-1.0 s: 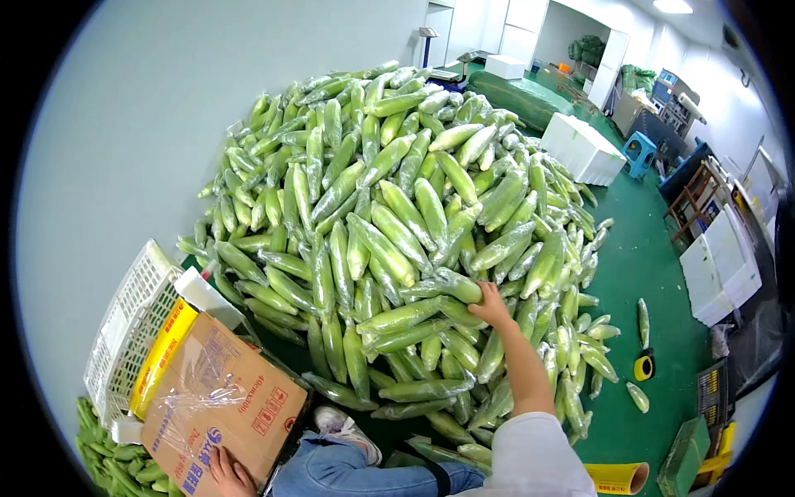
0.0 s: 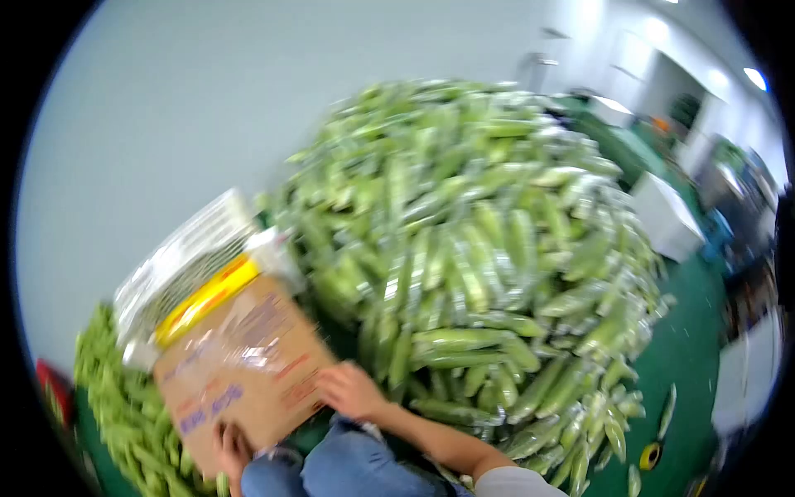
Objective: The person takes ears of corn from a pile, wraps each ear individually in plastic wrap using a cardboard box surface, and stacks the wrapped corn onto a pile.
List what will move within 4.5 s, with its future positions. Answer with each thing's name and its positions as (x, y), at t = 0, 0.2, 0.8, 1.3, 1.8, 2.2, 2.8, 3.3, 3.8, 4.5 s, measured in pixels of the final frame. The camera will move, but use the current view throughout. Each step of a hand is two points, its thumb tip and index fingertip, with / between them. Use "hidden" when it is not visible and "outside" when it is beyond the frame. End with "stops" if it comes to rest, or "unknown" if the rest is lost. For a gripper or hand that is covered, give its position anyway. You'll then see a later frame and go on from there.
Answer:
green ear of corn: hidden outside outside outside (190, 462) (238, 402) (227, 403) (226, 402) (234, 419) (217, 379)
clear plastic wrap sheet: (242, 348) (242, 348) (241, 372) (259, 380) (265, 386) (240, 367) (238, 352) (231, 359) (238, 370) (244, 326)
left hand: (237, 438)/(228, 424) (226, 425)/(206, 407) (183, 430)/(179, 427) outside/(271, 496) (208, 485)/(187, 466) (243, 420)/(233, 393) (167, 377)/(161, 370) (182, 401)/(185, 399) (233, 420)/(210, 396) (214, 360)/(201, 332)
right hand: (326, 394)/(324, 382) (302, 378)/(298, 362) (299, 358)/(298, 355) (307, 394)/(311, 395) (308, 395)/(309, 395) (258, 382)/(259, 379) (235, 378)/(238, 371) (236, 379)/(240, 372) (234, 412)/(233, 393) (231, 395)/(208, 370)

